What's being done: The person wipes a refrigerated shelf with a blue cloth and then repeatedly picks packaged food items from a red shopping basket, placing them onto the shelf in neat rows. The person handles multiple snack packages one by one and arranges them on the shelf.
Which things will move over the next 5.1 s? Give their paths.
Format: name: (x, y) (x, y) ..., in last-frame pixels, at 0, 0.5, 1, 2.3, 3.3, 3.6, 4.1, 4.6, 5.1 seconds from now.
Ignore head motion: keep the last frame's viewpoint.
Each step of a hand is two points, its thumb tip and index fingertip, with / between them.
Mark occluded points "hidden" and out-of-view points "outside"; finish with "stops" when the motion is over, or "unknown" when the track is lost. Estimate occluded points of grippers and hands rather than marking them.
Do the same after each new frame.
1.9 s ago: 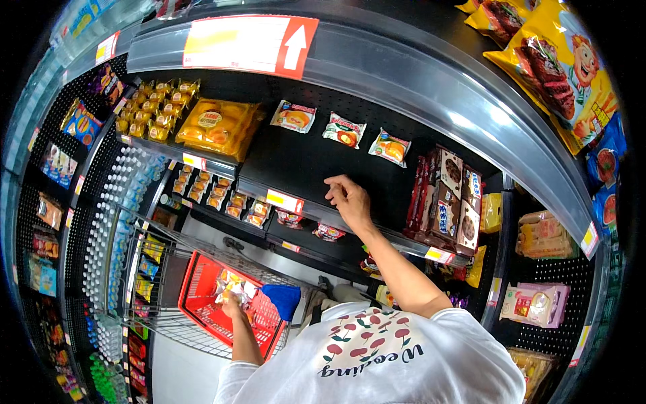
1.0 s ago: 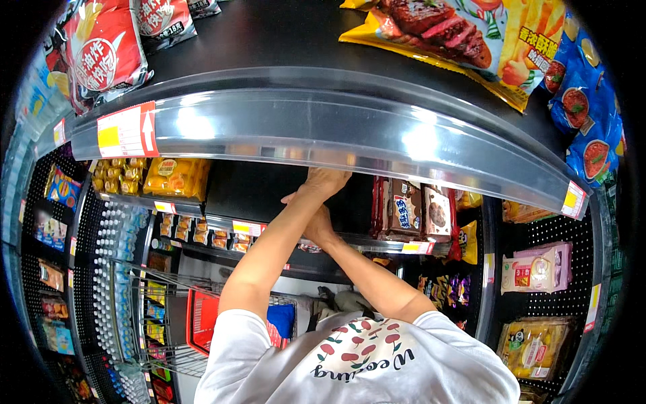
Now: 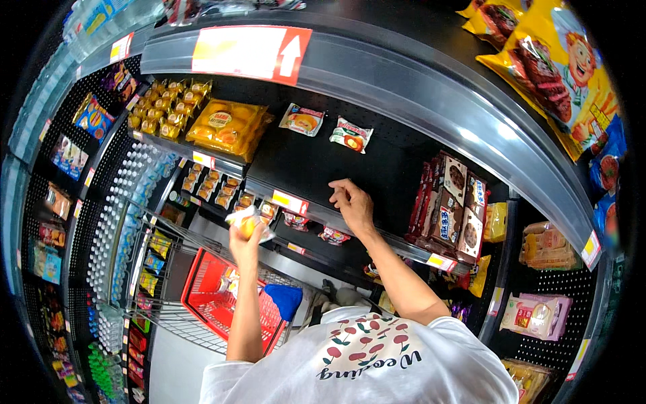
white and yellow cake packet: (249, 223) (239, 294) hidden hidden hidden hidden hidden hidden hidden
white and green cake packet: (351, 134) (351, 134) (351, 134) (224, 279) hidden hidden hidden hidden hidden
white and orange cake packet: (303, 119) (303, 119) (303, 119) (303, 119) (303, 119) (308, 128) (316, 140) (245, 209) (238, 304)
left hand: (260, 223)/(248, 221) (234, 287)/(235, 295) (296, 181)/(282, 169) (215, 276)/(216, 276) (305, 139)/(296, 124) (306, 132)/(298, 122) (316, 141)/(300, 131) (236, 210)/(239, 206) (235, 307)/(239, 308)
right hand: (338, 191)/(332, 186) (340, 188)/(334, 185) (340, 189)/(333, 185) (341, 189)/(335, 185) (340, 190)/(334, 186) (336, 190)/(331, 185) (340, 189)/(335, 185) (341, 187)/(335, 183) (347, 181)/(340, 178)

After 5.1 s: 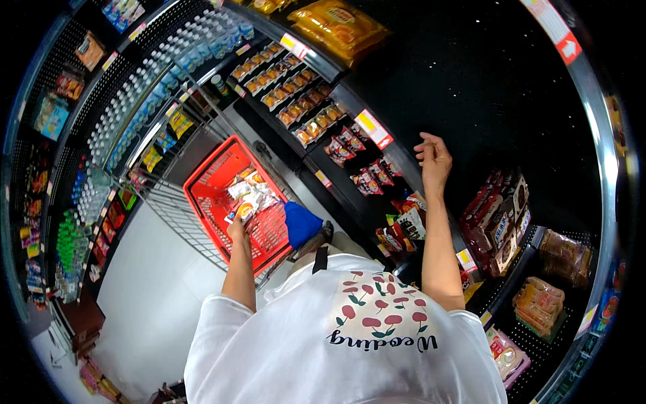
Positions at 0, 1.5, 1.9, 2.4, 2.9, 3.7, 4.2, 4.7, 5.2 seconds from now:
blue cloth: (302, 223) (326, 194) (394, 166) (364, 120) (354, 116) (424, 218) (442, 247) (456, 268) (422, 247)
left hand: (236, 213)/(240, 215) (330, 188)/(325, 187) (400, 166)/(395, 159) (364, 105)/(362, 102) (355, 106)/(352, 101) (425, 215)/(422, 212) (446, 246)/(444, 244) (461, 268)/(458, 266) (429, 243)/(422, 244)
right hand: (427, 142)/(421, 135) (424, 139)/(419, 133) (438, 145)/(433, 135) (421, 205)/(414, 197) (412, 218)/(407, 207) (427, 242)/(418, 241) (455, 264)/(445, 269) (471, 282)/(463, 282) (436, 265)/(429, 270)

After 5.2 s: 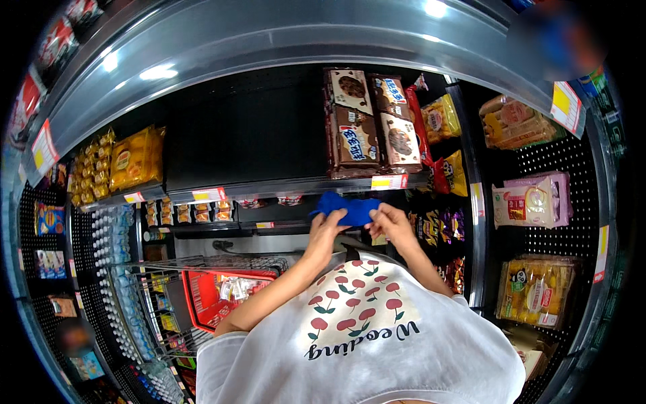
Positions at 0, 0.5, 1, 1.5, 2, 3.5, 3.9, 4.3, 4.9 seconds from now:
blue cloth: (347, 210) (262, 148) (279, 147) (298, 135) hidden (215, 157) (269, 137) (228, 133) hidden
left hand: (340, 209)/(341, 211) (279, 164)/(266, 161) (295, 165)/(295, 141) (307, 141)/(306, 117) (251, 128)/(244, 123) (235, 163)/(217, 142) (290, 150)/(277, 124) (241, 121)/(225, 110) (208, 97)/(213, 89)
right hand: (372, 211)/(373, 220) (332, 223)/(325, 224) (340, 218)/(333, 221) (339, 216)/(333, 219) (350, 219)/(344, 221) (331, 219)/(326, 222) (333, 219)/(328, 221) (345, 219)/(340, 221) (352, 221)/(346, 223)

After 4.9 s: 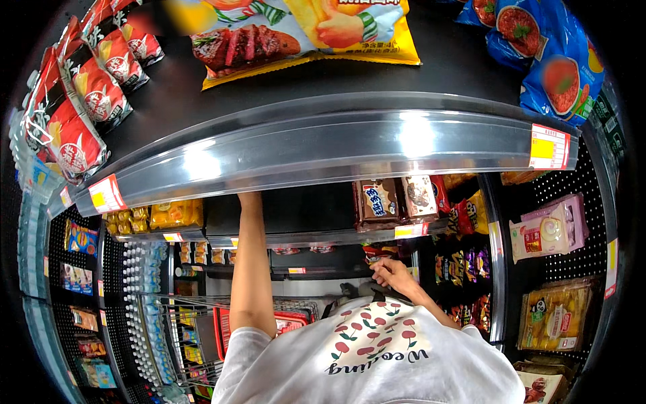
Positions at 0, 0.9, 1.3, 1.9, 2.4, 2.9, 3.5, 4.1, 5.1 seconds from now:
blue cloth: hidden hidden hidden hidden hidden hidden hidden (305, 195) (303, 301)
left hand: (242, 154)/(246, 147) (295, 158)/(291, 154) (238, 169)/(234, 168) (288, 152)/(284, 149) (298, 153)/(295, 150) (244, 176)/(240, 173) (327, 174)/(325, 168) (303, 195)/(299, 184) (289, 314)/(295, 310)
right hand: (378, 267)/(372, 269) (380, 268)/(375, 269) (376, 270)/(372, 273) (375, 270)/(371, 272) (375, 270)/(372, 273) (375, 275)/(371, 277) (375, 272)/(373, 275) (369, 270)/(365, 272) (301, 290)/(301, 286)

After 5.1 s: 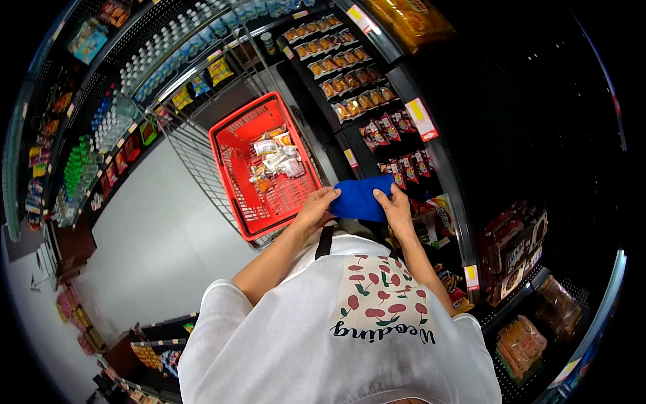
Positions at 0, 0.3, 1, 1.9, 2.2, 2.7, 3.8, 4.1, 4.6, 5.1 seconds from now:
blue cloth: (361, 198) (332, 194) (322, 187) (320, 181) (321, 183) (320, 186) (323, 187) (324, 197) stops
left hand: (341, 190)/(343, 191) (312, 191)/(313, 189) (311, 207)/(309, 195) (321, 209)/(324, 199) (324, 213)/(317, 202) (318, 205)/(317, 204) (331, 213)/(329, 211) (312, 208)/(306, 209) (270, 173)/(266, 171) (270, 187)/(262, 179)
right hand: (374, 191)/(374, 187) (346, 190)/(347, 180) (337, 197)/(337, 186) (329, 206)/(328, 198) (331, 206)/(331, 199) (349, 219)/(349, 214) (322, 188)/(336, 166) (317, 184)/(331, 165) stops

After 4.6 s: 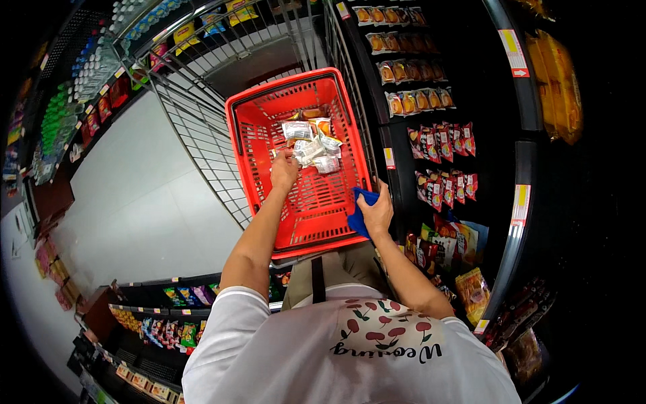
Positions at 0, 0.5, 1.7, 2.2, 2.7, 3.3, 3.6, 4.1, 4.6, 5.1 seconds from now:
blue cloth: (362, 212) (363, 214) (360, 212) (364, 212) (378, 227) stops
white and green cake packet: hidden hidden (316, 175) (330, 186) (423, 205) (459, 236) (485, 226) (515, 222) (551, 185) (556, 150)
left hand: (295, 159)/(289, 155) (289, 173)/(281, 161) (311, 177)/(308, 173) (323, 197)/(319, 194) (413, 245)/(415, 242) (462, 232)/(463, 205) (480, 224)/(476, 197) (516, 223)/(514, 205) (549, 176)/(552, 165) (551, 150)/(555, 133)
right hand: (361, 195)/(377, 179) (362, 197)/(378, 182) (361, 195)/(376, 180) (363, 195)/(388, 174) (430, 204)/(421, 189) (464, 242)/(476, 202) (490, 250)/(497, 222) (510, 236)/(509, 234) (543, 199)/(545, 197) (548, 167)/(551, 159)

